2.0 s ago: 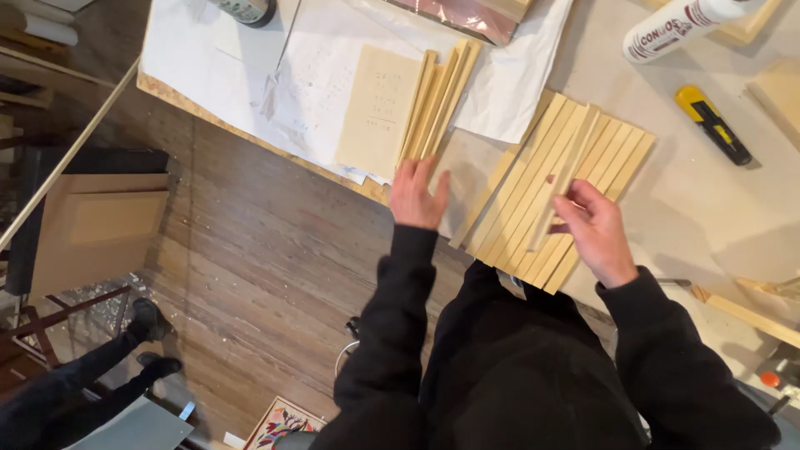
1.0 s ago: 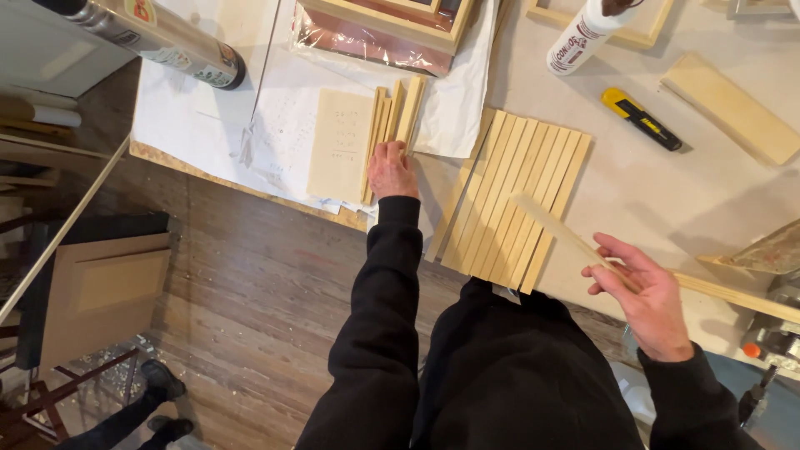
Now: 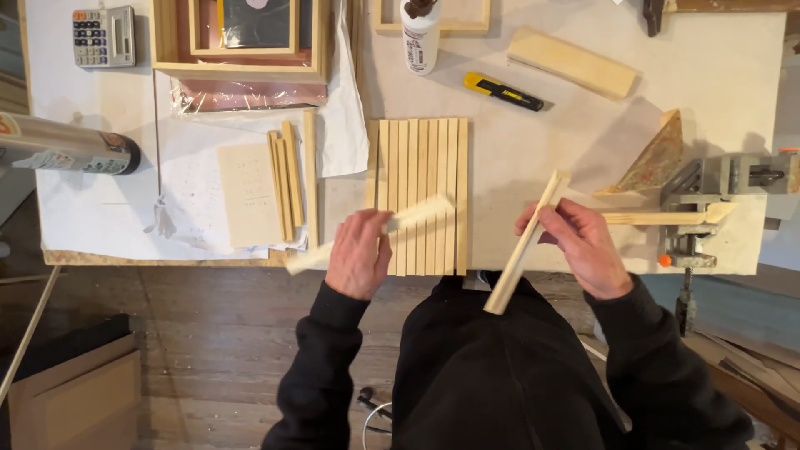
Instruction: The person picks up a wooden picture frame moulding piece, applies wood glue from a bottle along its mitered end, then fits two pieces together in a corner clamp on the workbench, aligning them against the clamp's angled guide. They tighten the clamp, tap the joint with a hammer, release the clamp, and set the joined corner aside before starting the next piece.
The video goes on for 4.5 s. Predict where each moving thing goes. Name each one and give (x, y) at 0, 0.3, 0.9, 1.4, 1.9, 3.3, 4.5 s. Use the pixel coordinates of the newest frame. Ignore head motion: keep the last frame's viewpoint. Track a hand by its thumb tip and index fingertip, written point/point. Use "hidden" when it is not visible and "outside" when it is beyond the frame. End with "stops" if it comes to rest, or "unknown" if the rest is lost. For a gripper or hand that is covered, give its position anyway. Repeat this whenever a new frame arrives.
short wooden moulding piece: (528, 243) (522, 245) (505, 224) (534, 223) (538, 240) (537, 238) (556, 235)
long wooden moulding piece: (371, 234) (444, 241) (489, 248) (517, 233) (513, 247) (505, 247) (527, 245)
left hand: (382, 237)/(387, 212) (450, 264)/(469, 252) (475, 297)/(492, 288) (529, 252)/(522, 196) (539, 249)/(531, 216) (532, 246)/(529, 217) (547, 255)/(540, 218)
right hand: (544, 213)/(525, 216) (527, 212)/(517, 213) (508, 188)/(503, 186) (528, 217)/(532, 197) (562, 208)/(578, 171) (548, 210)/(577, 171) (603, 211)/(600, 173)

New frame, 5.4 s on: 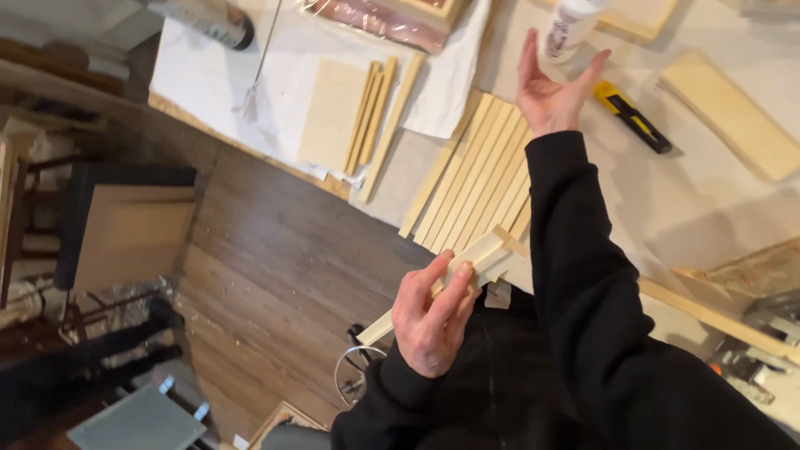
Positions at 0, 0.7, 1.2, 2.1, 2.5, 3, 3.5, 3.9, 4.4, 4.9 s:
short wooden moulding piece: (472, 279) (486, 277) (549, 292) (558, 303) (559, 302) (562, 305) (531, 299) (447, 294) (432, 278) (498, 311)
long wooden moulding piece: (431, 288) (438, 282) (493, 284) (500, 287) (500, 284) (502, 285) (476, 288) (400, 299) (387, 277) (451, 281)
white glue bottle: (571, 25) (768, 123) outside outside outside outside (794, 87) (597, 39) (569, 23) (569, 23)
left hand: (472, 288)/(466, 263) (479, 291)/(481, 263) (539, 302)/(557, 270) (544, 317)/(566, 281) (544, 316)/(566, 279) (546, 320)/(569, 284) (517, 314)/(535, 278) (441, 310)/(445, 274) (427, 298)/(428, 258) (471, 318)/(500, 292)
right hand: (615, 41)/(530, 39) outside outside outside outside outside (782, 106)/outside (588, 54)/(578, 24) (525, 70)/(517, 71) (600, 336)/(571, 299)

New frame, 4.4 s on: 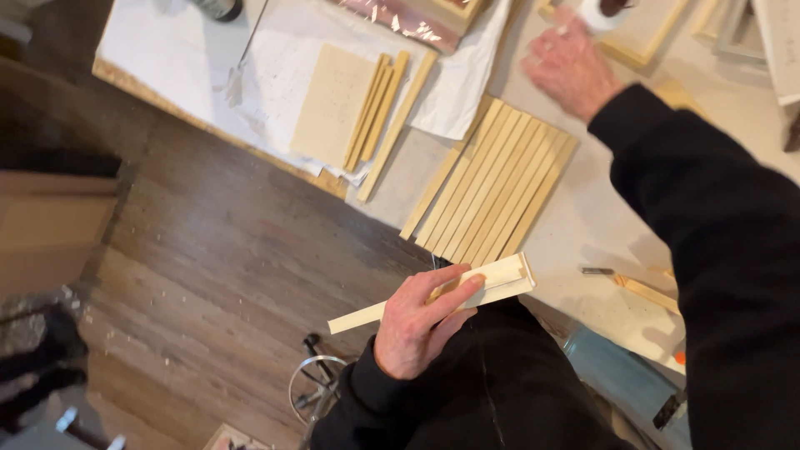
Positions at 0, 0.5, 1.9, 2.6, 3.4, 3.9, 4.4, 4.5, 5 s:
short wooden moulding piece: (478, 296) (551, 329) (695, 415) (706, 412) (617, 365) (629, 364) (770, 423) outside outside
long wooden moulding piece: (426, 295) (505, 301) (658, 381) (668, 385) (603, 351) (613, 344) (770, 402) outside outside
left hand: (468, 316)/(478, 275) (522, 337)/(562, 312) (663, 420)/(730, 410) (675, 418)/(742, 403) (609, 375)/(652, 357) (621, 372)/(670, 365) (766, 429)/outside outside outside
right hand: (541, 74)/(531, 74) (660, 354)/(636, 318) outside outside (594, 343)/(596, 327) (610, 389)/(611, 367) outside/(784, 449) outside outside

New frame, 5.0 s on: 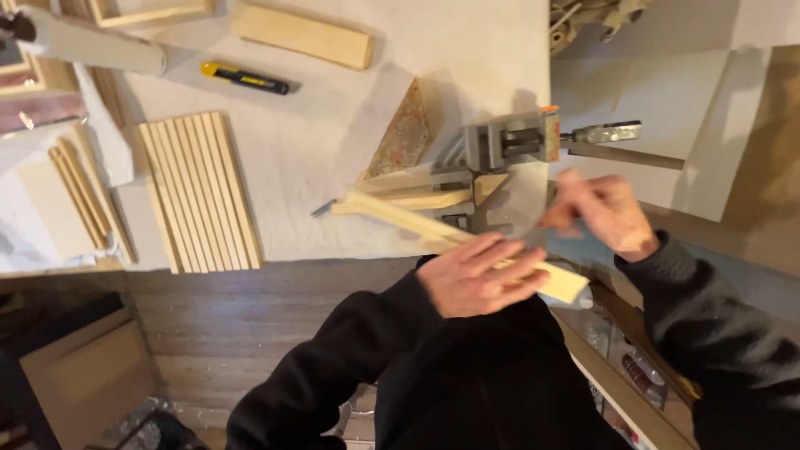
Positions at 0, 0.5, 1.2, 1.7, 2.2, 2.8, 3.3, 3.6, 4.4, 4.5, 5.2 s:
short wooden moulding piece: (506, 273) (461, 231) (407, 209) stops
long wooden moulding piece: (465, 241) (489, 135) (482, 94) (482, 89) (486, 84) (486, 79) (488, 77) (490, 74) (492, 78) (491, 78) (465, 89)
rusty triangular guide plate: (401, 135) (401, 135) (401, 135) (410, 134) (451, 140) (469, 153) (470, 151) (469, 150) (468, 151) (468, 148) (460, 156)
left hand: (520, 293)/(543, 271) (466, 243)/(486, 222) (433, 210)/(433, 201) (393, 154)/(385, 117) (430, 155)/(431, 122) (445, 163)/(451, 133) (450, 157)/(453, 130) (448, 156)/(451, 130) (460, 176)/(456, 130) (458, 172)/(455, 128) (375, 217)/(387, 194)
right hand: (566, 191)/(557, 210) (493, 133)/(492, 127) (479, 83)/(491, 72) (485, 85)/(492, 63) (491, 83)/(490, 63) (489, 82)/(487, 61) (491, 80)/(490, 57) (491, 81)/(489, 57) (493, 80)/(492, 54) (493, 81)/(491, 55) (468, 168)/(461, 137)

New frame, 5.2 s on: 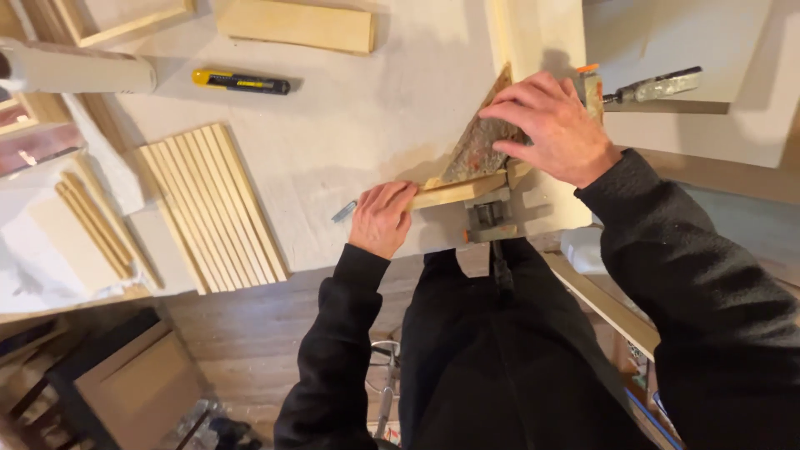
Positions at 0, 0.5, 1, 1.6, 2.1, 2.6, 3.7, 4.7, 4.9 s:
short wooden moulding piece: (438, 196) (437, 189) (451, 185) (454, 181) (451, 179) (449, 182) (455, 183) stops
long wooden moulding piece: (505, 60) (505, 60) (505, 60) (505, 60) (505, 60) (505, 60) (505, 60) (498, 49) (495, 43)
rusty triangular guide plate: (488, 135) (479, 131) (476, 131) (475, 118) (472, 118) (469, 119) (479, 125) stops
left hand: (404, 212)/(414, 186) (410, 208)/(420, 194) (454, 206)/(477, 183) (463, 195)/(474, 181) (462, 192)/(472, 180) (459, 194)/(468, 183) (467, 196)/(476, 186) (507, 196)/(515, 151) (510, 192)/(517, 148)
right hand: (500, 149)/(490, 115) (494, 146)/(497, 135) (494, 142)/(494, 133) (486, 279)/(509, 254) (489, 289)/(505, 269) (508, 272)/(479, 276) (509, 276)/(479, 280) (497, 48)/(498, 15) (493, 43)/(494, 10)

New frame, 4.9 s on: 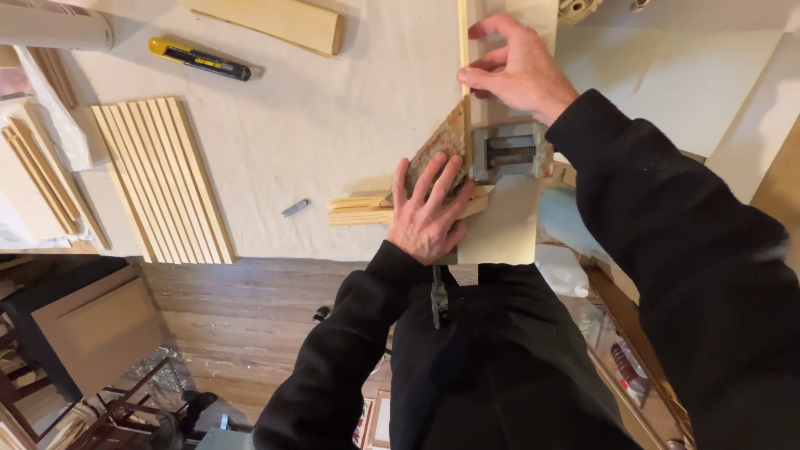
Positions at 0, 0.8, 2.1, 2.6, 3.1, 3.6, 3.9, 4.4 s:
short wooden moulding piece: (408, 211) (407, 208) (405, 209) (402, 208) (405, 207) (423, 218) (422, 223) (404, 235)
rusty triangular guide plate: (442, 150) (441, 148) (441, 151) (437, 150) (443, 141) (445, 146) (446, 157) (434, 193)
black clamp screw handle: (439, 305) (439, 305) (439, 305) (439, 305) (439, 305) (443, 307) (442, 309) (445, 321)
black clamp screw handle: hidden (613, 141) (610, 148) (607, 151) (609, 144) (592, 165) stops
left hand: (460, 224)/(470, 184) (456, 215)/(468, 183) (453, 221)/(466, 185) (450, 217)/(463, 185) (456, 218)/(465, 177) (455, 210)/(466, 176) (455, 220)/(468, 188) (381, 212)/(395, 182)
right hand: (462, 73)/(470, 37) (599, 149)/(597, 127) (612, 153)/(607, 131) (569, 151)/(590, 138) (572, 147)/(599, 127) (453, 295)/(429, 306) (431, 306)/(449, 305) (407, 253)/(465, 227)

